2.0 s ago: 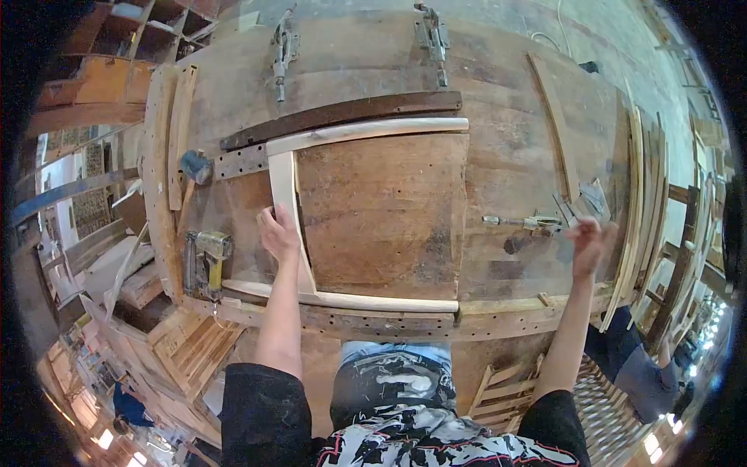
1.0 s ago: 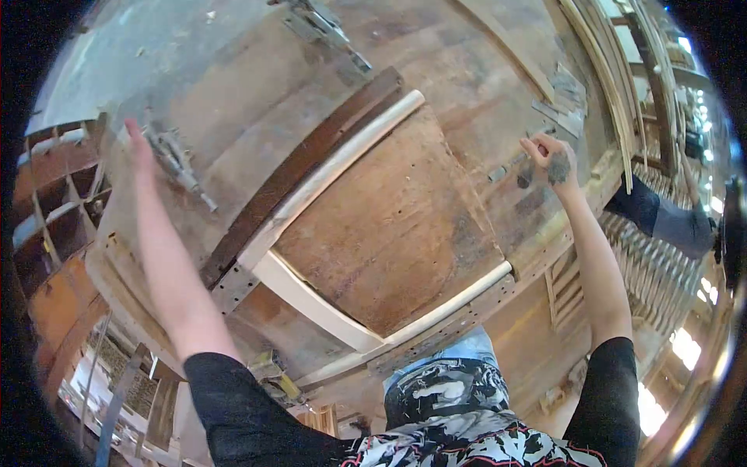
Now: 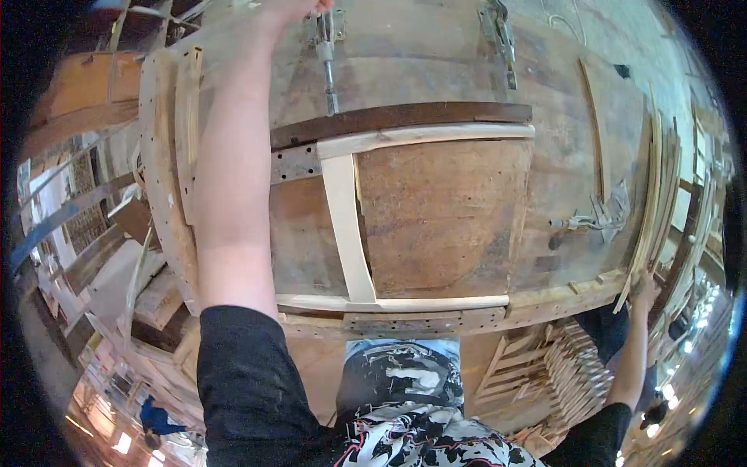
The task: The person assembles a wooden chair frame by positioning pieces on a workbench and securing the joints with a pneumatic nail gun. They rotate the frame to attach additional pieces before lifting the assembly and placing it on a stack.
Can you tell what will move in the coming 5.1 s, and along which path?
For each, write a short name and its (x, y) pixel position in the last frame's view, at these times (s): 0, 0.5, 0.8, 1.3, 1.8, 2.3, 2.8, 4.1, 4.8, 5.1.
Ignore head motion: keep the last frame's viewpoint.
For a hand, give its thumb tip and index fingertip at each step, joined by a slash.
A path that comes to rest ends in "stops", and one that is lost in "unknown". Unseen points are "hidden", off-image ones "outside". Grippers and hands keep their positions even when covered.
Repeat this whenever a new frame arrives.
yellow pneumatic nail gun: (250, 273) (250, 273) (250, 273) (250, 273) (241, 273) (344, 329) (347, 331) (350, 339) stops
metal toggle clamp: (327, 41) (332, 63) (334, 75) (332, 63) (330, 52) (329, 41) stops

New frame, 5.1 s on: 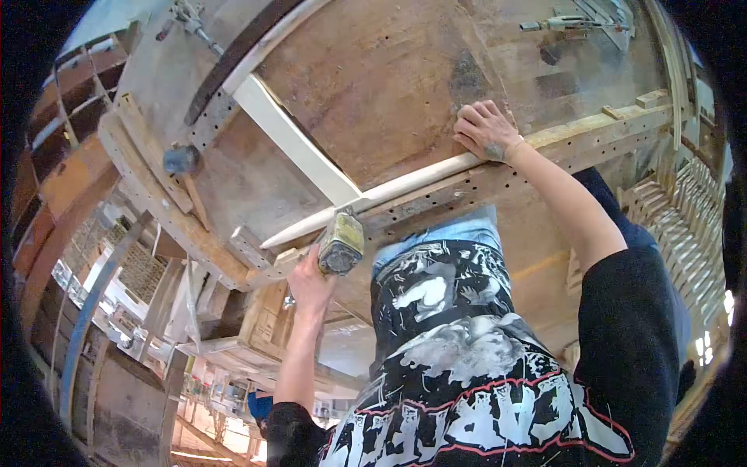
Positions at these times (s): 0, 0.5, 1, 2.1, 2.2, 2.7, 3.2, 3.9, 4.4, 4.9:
light wooden chair side frame: (298, 142) (298, 141) (301, 141) (300, 115) (351, 141) stops
yellow pneumatic nail gun: (340, 244) (208, 130) (210, 110) (363, 148) (410, 135) (428, 128) (433, 122) (446, 118) (454, 118) (445, 121)
left hand: (330, 267)/(318, 243) (214, 125)/(210, 132) (219, 104)/(219, 123) (391, 159)/(359, 161) (436, 148)/(403, 149) (452, 137)/(427, 134) (456, 132)/(430, 132) (472, 123)/(440, 133) (478, 127)/(450, 124) (471, 150)/(426, 146)
right hand: (457, 138)/(461, 130) (459, 137)/(464, 130) (458, 134)/(464, 129) (465, 137)/(467, 130) (492, 128)/(494, 122) (694, 129)/(693, 127) (677, 76)/(685, 78) unknown

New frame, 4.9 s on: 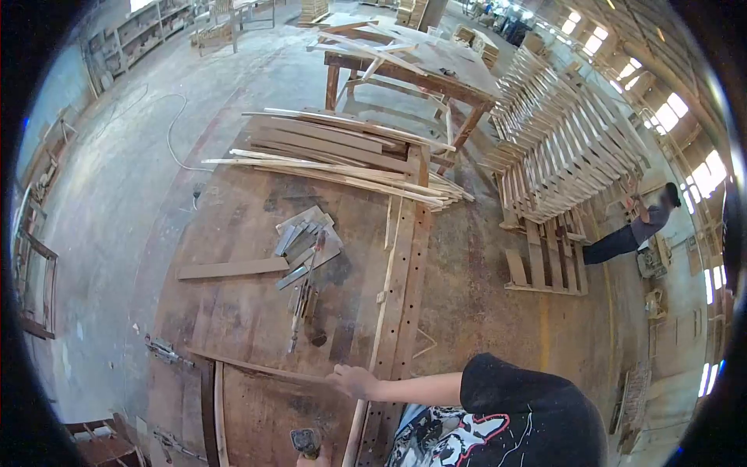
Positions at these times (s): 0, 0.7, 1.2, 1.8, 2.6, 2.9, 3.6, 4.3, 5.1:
yellow pneumatic nail gun: (306, 444) (282, 439) (334, 373) (338, 381) (236, 335) (210, 334) (212, 334) (267, 452) outside
thin brown wooden slat: (274, 371) (291, 374) (279, 365) (272, 368) (291, 373) (276, 370) (278, 371) (274, 372) (251, 369)
left hand: (323, 446)/(312, 457) (308, 426)/(308, 435) (363, 344)/(354, 363) (372, 348)/(358, 365) (268, 316)/(253, 333) (236, 319)/(218, 330) (237, 322)/(218, 329) (281, 446)/(279, 444) outside
right hand: (334, 388)/(330, 377) (322, 391)/(318, 377) (321, 395)/(319, 389) (322, 400)/(320, 393) (316, 390)/(308, 375) (297, 381)/(288, 368) (301, 383)/(286, 369) (294, 387)/(287, 370) (288, 389)/(289, 373)

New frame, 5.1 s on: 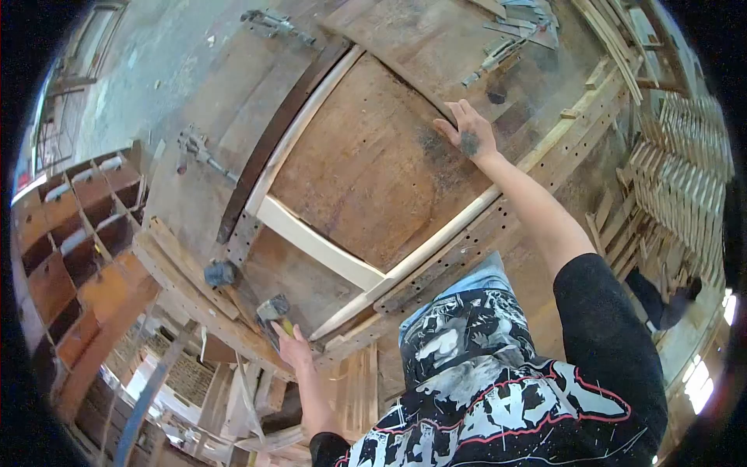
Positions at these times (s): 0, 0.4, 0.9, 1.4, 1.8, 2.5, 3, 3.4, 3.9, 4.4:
light wooden chair side frame: (319, 245) (319, 245) (320, 246) (322, 249) (284, 204) (334, 195) (331, 185) (326, 187) (319, 189) (317, 189)
yellow pneumatic nail gun: (277, 318) (283, 322) (283, 322) (283, 322) (283, 322) (280, 315) (249, 320) (238, 185) (253, 152) (261, 179)
thin brown wooden slat: (403, 72) (410, 79) (412, 82) (434, 44) (449, 48) (475, 55) (498, 68) (497, 65) (502, 71) (505, 74)
left hand: (291, 326)/(270, 321) (159, 189)/(182, 179) (268, 239)/(271, 238) (314, 240)/(319, 238) (233, 267)/(220, 257) (296, 322)/(264, 327) (263, 320)/(248, 318) (261, 198)/(252, 202) (275, 160)/(259, 157) (293, 193)/(276, 186)
right hand: (437, 122)/(448, 105) (438, 121)/(449, 104) (455, 137)/(467, 121) (509, 135)/(523, 131) unknown

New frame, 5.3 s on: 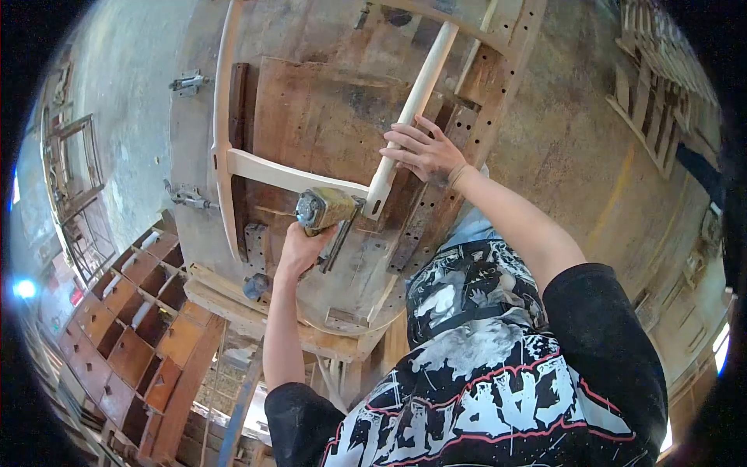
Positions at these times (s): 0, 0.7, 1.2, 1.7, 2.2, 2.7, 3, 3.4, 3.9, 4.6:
light wooden chair side frame: (294, 177) (292, 182) (203, 141) outside (586, 27) (605, 8) hidden hidden hidden hidden
yellow pneumatic nail gun: (323, 217) (315, 309) (322, 311) stops
thin brown wooden slat: (403, 6) (277, 28) hidden hidden hidden hidden hidden hidden hidden hidden
left hand: (335, 229)/(330, 225) (327, 316)/(309, 316) (301, 316)/(282, 321) (281, 274)/(218, 197) (463, 92)/(456, 92) (597, 88)/(585, 81) unknown
right hand: (399, 165)/(384, 151) (364, 159)/(353, 158) unknown

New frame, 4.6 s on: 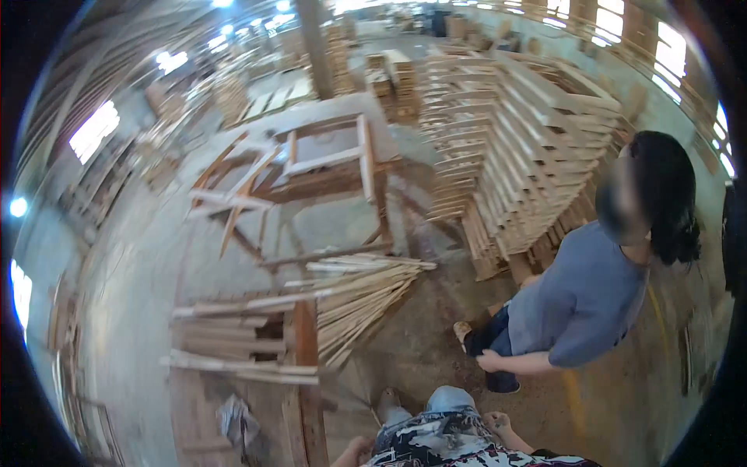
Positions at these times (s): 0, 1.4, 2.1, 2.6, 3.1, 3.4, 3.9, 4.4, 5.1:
left hand: (376, 439)/(371, 441) outside unknown
right hand: (485, 420)/(483, 418) outside unknown

